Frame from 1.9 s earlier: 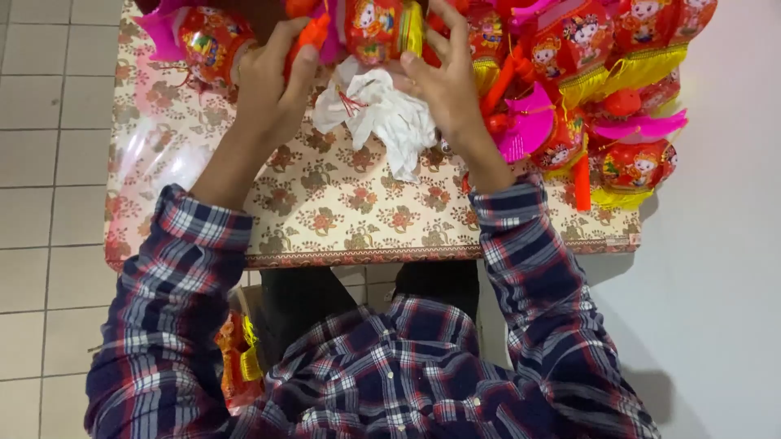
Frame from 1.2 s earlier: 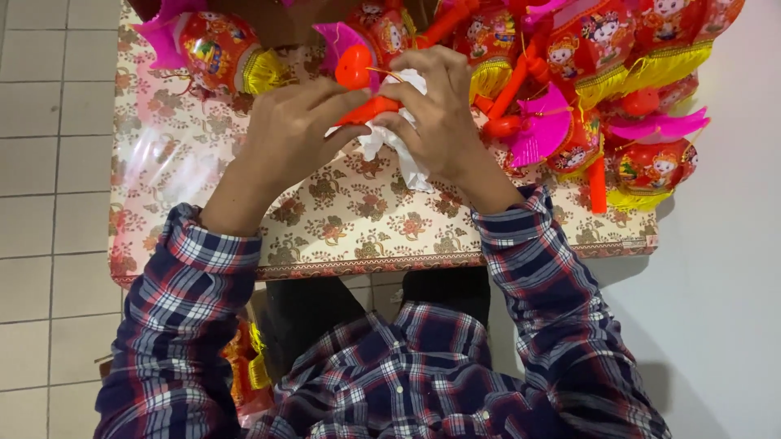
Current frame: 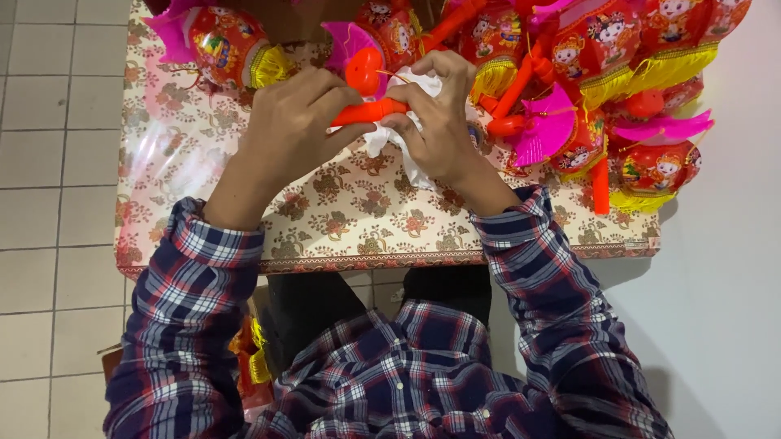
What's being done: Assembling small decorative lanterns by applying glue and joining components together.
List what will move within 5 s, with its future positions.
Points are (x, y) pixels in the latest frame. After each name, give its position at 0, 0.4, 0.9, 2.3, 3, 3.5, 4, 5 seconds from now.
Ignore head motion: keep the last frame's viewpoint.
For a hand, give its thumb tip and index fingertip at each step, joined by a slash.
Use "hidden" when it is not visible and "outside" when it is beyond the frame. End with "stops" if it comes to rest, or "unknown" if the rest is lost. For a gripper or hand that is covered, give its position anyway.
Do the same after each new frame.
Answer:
red plastic lantern handle: (359, 113) (357, 117) (354, 117) (356, 118) (353, 119) (341, 96) (325, 104) (367, 128)
left hand: (374, 125)/(356, 97) (383, 156)/(364, 97) (370, 129)/(362, 92) (373, 133)/(360, 98) (370, 135)/(363, 101) (356, 112)/(351, 96) (332, 110)/(337, 115) (381, 136)/(382, 114)
right hand: (389, 120)/(391, 99) (383, 114)/(386, 99) (383, 114)/(386, 95) (381, 109)/(379, 95) (382, 110)/(375, 96) (382, 108)/(374, 81) (376, 141)/(343, 127) (463, 157)/(461, 134)

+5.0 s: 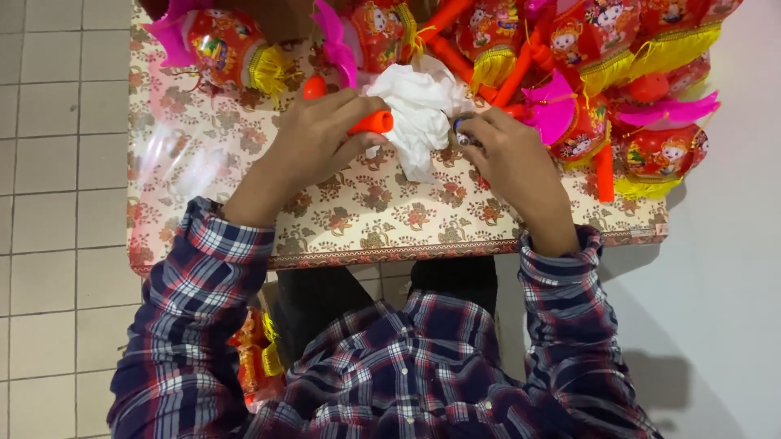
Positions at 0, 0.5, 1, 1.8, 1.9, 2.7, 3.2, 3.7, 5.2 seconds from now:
red plastic lantern handle: (366, 123) (361, 119) (356, 126) (361, 128) (357, 123) (329, 91) (352, 93) (353, 105) (349, 92)
blue and white battery: (461, 123) (439, 98) (391, 122) hidden hidden hidden hidden hidden hidden
blue and white battery: (465, 137) (431, 120) (394, 145) (395, 124) (380, 119) (342, 84) (376, 86) hidden hidden
left hand: (380, 131)/(380, 109) (383, 134)/(375, 103) (383, 152)/(366, 121) (386, 155)/(373, 119) (383, 143)/(369, 115) (355, 94)/(339, 86) (362, 98)/(359, 75) (369, 113)/(366, 87) (369, 98)/(336, 85)
right hand: (464, 149)/(462, 125) (442, 111)/(452, 83) (390, 133)/(389, 105) (396, 138)/(398, 129) (383, 145)/(383, 124) (404, 73)/(428, 33) (392, 101)/(383, 70) (384, 112)/(380, 91) (389, 98)/(388, 76)

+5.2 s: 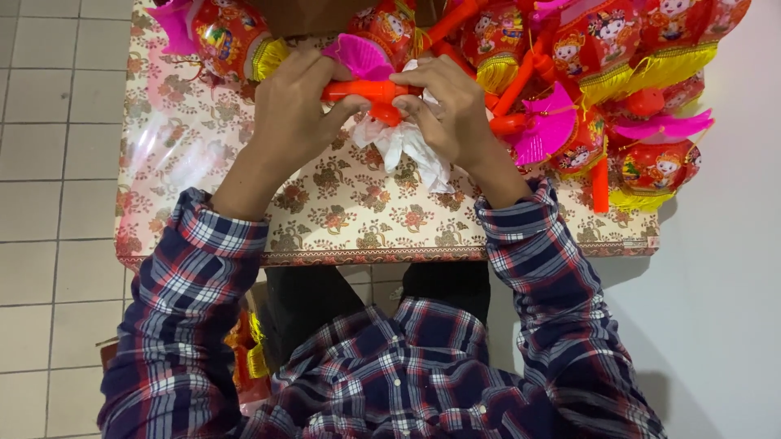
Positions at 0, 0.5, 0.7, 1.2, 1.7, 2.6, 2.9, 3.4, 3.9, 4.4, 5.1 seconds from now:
red lantern with pink roof and yellow fringe: (382, 34) (382, 34) (382, 34) (382, 34) (382, 34) (372, 96) (411, 60) (414, 81) (415, 83) (411, 87) (411, 89)
red plastic lantern handle: (354, 91) (370, 89) (361, 90) (372, 93) (370, 91) (290, 20) (289, 12) (320, 46) (320, 54) (323, 63) (323, 61)
left hand: (373, 99)/(341, 84) (360, 89)/(355, 89) (367, 104)/(350, 85) (365, 95)/(347, 115) (368, 97)/(349, 82) (287, 50)/(313, 44) (281, 42)/(297, 24) (336, 69)/(333, 50) (335, 77)/(326, 80) (340, 88)/(328, 86) (338, 74)/(328, 86)
right hand: (394, 99)/(394, 78) (401, 93)/(400, 70) (402, 92)/(402, 72) (401, 94)/(399, 74) (397, 91)/(401, 79) (366, 150)/(370, 42) (379, 101)/(425, 33) (452, 64)/(435, 50) (456, 66)/(442, 32) (453, 67)/(426, 37) (455, 70)/(449, 37)

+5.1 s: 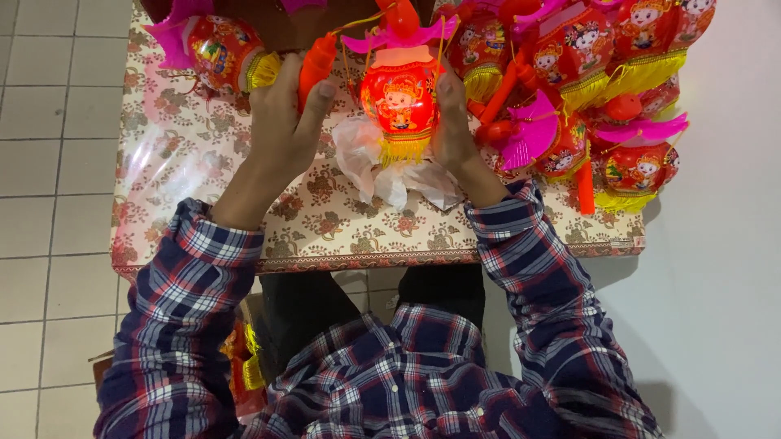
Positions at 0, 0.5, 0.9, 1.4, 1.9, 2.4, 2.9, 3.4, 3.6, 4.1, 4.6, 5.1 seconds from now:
red lantern with pink roof and yellow fringe: (400, 98) (409, 64) (416, 65) (427, 71) stops
red plastic lantern handle: (315, 72) (318, 62) (329, 79) (356, 101) (368, 104) (360, 108) (358, 99) (363, 98) (356, 109) (360, 101) (358, 107) (364, 104)
left hand: (329, 84)/(320, 96) (327, 77)/(324, 62) (338, 90)/(322, 69) (360, 101)/(356, 82) (363, 92)/(356, 90) (360, 111)/(333, 110) (342, 80)/(344, 78) (360, 103)/(348, 82) (377, 137)/(344, 91) (370, 112)/(341, 87) (377, 115)/(347, 90) (362, 110)/(344, 99)
right hand: (442, 80)/(436, 48) (404, 72)/(449, 24) (393, 90)/(415, 26) (371, 110)/(369, 74) (384, 119)/(379, 92) (362, 109)/(374, 94) (386, 114)/(385, 91) (376, 108)/(383, 82) (379, 121)/(382, 91) (375, 115)/(380, 87) (385, 118)/(383, 89) (378, 112)/(380, 89)

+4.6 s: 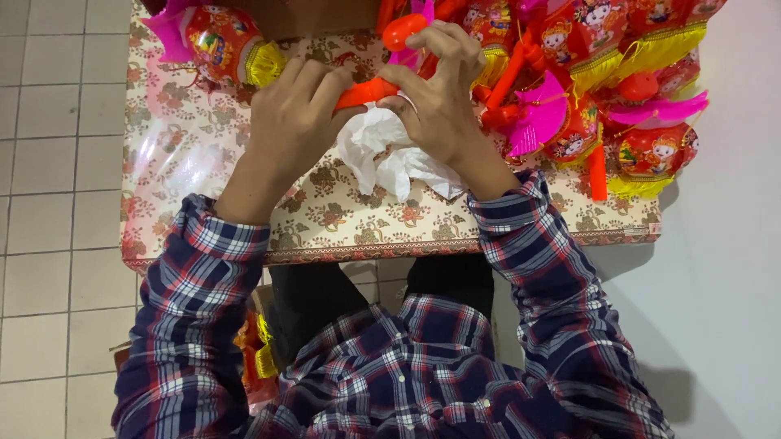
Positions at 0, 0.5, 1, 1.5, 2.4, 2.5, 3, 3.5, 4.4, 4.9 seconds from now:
red plastic lantern handle: (356, 95) (363, 92) (360, 89) (334, 71) (362, 92) (363, 92) (347, 75) (350, 84) (354, 96) (345, 71)
blue and white battery: hidden hidden hidden hidden hidden hidden hidden hidden (399, 130) (466, 130)
blue and white battery: hidden hidden hidden (333, 54) (381, 90) (383, 89) (425, 111) (459, 130) (468, 121) (468, 121)
left hand: (376, 103)/(344, 78) (360, 99)/(343, 88) (370, 106)/(340, 82) (340, 85)/(334, 83) (367, 104)/(363, 73) (365, 103)/(363, 73) (354, 90)/(342, 71) (363, 97)/(351, 62) (388, 110)/(403, 123) (355, 87)/(342, 62)
right hand: (383, 106)/(382, 76) (377, 100)/(379, 76) (379, 96)/(383, 70) (379, 90)/(383, 56) (379, 102)/(377, 74) (383, 98)/(379, 75) (458, 115)/(460, 102) (451, 134)/(458, 103) (404, 134)/(391, 121) (483, 120)/(484, 114)

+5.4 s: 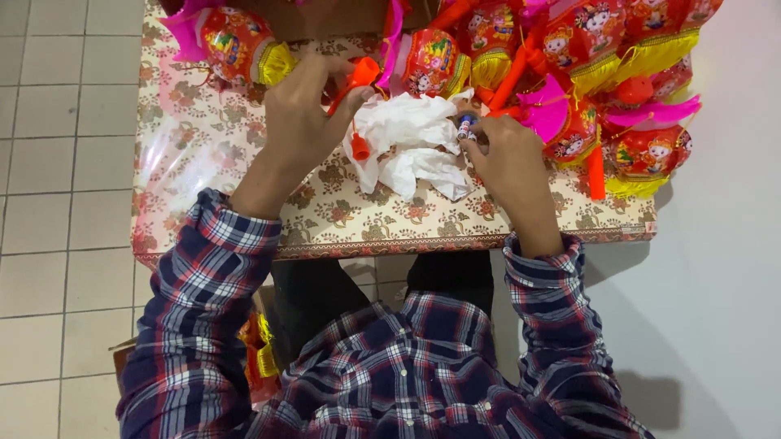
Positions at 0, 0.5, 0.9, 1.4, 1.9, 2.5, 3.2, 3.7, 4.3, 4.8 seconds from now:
red plastic lantern handle: (356, 79) (370, 90) (348, 75) (337, 76) (358, 101) (341, 88) (336, 84) (334, 75) (334, 68) (348, 72)
crumpled white tissue: (406, 139) (406, 139) (395, 157) (387, 116) (397, 150) stops
left hand: (370, 88)/(349, 72) (359, 87)/(364, 78) (336, 73)/(328, 77) (366, 104)/(351, 63) (349, 96)/(356, 100) (343, 80)/(347, 72) (316, 67)/(288, 107) (355, 84)/(323, 60) (347, 75)/(320, 56) (331, 71)/(328, 74)
right hand: (461, 144)/(474, 129) (391, 146)/(378, 139) (350, 150)/(342, 133) (365, 87)/(359, 52) (382, 70)/(372, 31) (370, 86)/(357, 63) (370, 81)/(364, 60) (390, 74)/(379, 53) (384, 74)/(377, 47) (387, 64)/(380, 47)

